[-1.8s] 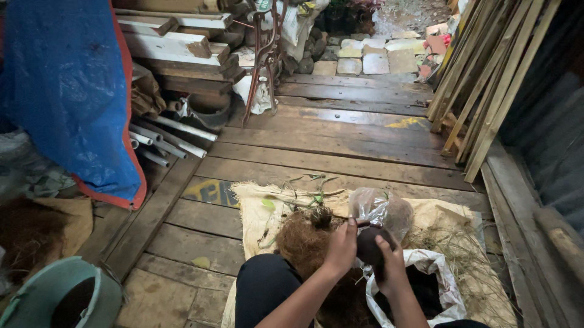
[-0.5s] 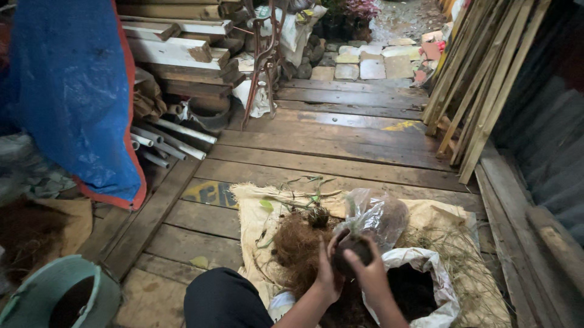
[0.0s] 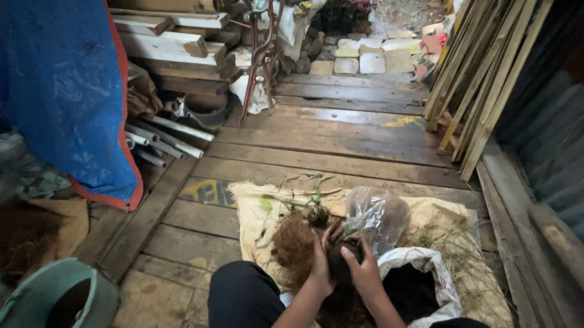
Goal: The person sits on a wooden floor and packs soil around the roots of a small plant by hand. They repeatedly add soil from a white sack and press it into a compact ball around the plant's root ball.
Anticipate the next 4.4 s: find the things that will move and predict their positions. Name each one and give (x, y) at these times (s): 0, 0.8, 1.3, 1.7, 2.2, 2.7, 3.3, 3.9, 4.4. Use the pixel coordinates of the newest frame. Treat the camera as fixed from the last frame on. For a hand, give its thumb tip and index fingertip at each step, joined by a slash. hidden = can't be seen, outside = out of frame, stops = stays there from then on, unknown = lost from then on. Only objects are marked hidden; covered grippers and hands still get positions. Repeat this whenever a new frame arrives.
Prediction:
dark soil ball with small green plant: (344, 260) (350, 250) (359, 244) (362, 240) (358, 244) (367, 242) (368, 247) (356, 247) (362, 245)
left hand: (312, 229)/(337, 222) (313, 225)/(324, 211) (331, 224)/(357, 219) (346, 223)/(359, 225) (336, 226)/(354, 228) (336, 221)/(365, 214) (337, 220)/(374, 217) (332, 224)/(346, 212) (339, 224)/(356, 225)
right hand: (343, 248)/(348, 237) (351, 233)/(347, 231) (364, 219)/(358, 218) (369, 221)/(368, 214) (378, 224)/(366, 217) (398, 222)/(381, 215) (397, 230)/(382, 214) (371, 231)/(364, 218) (380, 226)/(377, 215)

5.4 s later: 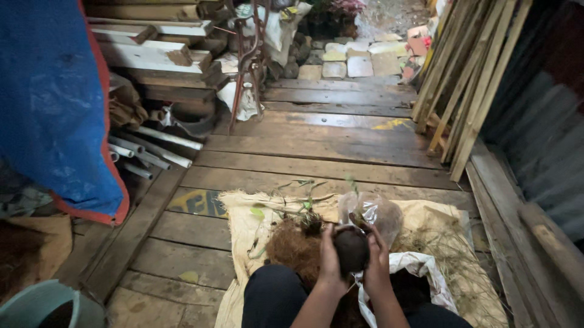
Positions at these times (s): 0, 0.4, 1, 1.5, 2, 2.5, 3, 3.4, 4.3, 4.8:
dark soil ball with small green plant: (351, 249) (344, 250) (334, 243) (346, 252) (352, 250) (361, 250) (364, 257) (363, 264) (357, 267) (350, 267)
left hand: (329, 228)/(350, 228) (317, 227)/(331, 216) (303, 230)/(334, 225) (323, 232)/(344, 236) (327, 236)/(345, 235) (342, 236)/(357, 228) (347, 243)/(361, 238) (347, 243)/(358, 239) (317, 255)/(346, 236) (295, 248)/(304, 227)
right hand: (372, 234)/(362, 222) (360, 238)/(351, 230) (340, 240)/(340, 228) (362, 247)/(346, 230) (384, 242)/(375, 218) (398, 235)/(374, 224) (396, 228)/(379, 216) (408, 233)/(378, 221) (393, 238)/(360, 231) (372, 242)/(342, 236)

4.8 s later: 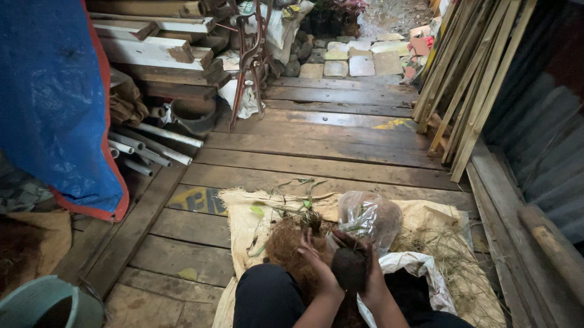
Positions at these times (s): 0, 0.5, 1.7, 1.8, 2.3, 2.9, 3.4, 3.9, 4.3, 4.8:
dark soil ball with small green plant: (350, 268) (352, 256) (360, 260) (355, 262) (345, 260) (345, 259) (355, 257) (364, 259) (363, 261) (361, 263)
left hand: (296, 248)/(305, 228) (308, 232)/(317, 223) (333, 244)/(359, 242) (330, 240)/(350, 243) (306, 238)/(321, 220) (308, 231)/(328, 224) (341, 234)/(357, 241) (342, 235)/(359, 237) (338, 233)/(362, 242) (336, 235)/(361, 246)
right hand: (373, 243)/(343, 236) (369, 238)/(358, 236) (390, 242)/(366, 225) (379, 244)/(365, 223) (361, 250)/(344, 234) (346, 246)/(346, 240) (369, 237)/(359, 231) (389, 236)/(375, 227) (388, 236)/(375, 231) (383, 234)/(371, 229)

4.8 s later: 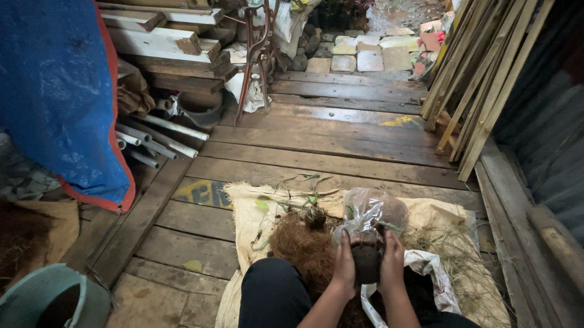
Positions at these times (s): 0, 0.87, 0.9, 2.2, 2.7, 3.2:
left hand: (342, 231)/(367, 242) (336, 234)/(361, 236) (337, 234)/(363, 236) (359, 237)/(364, 236) (359, 239)/(357, 237) (353, 242)/(360, 239)
right hand: (390, 231)/(377, 226) (395, 231)/(393, 223) (395, 231)/(395, 223) (397, 231)/(378, 222) (395, 232)/(378, 226) (397, 231)/(383, 223)

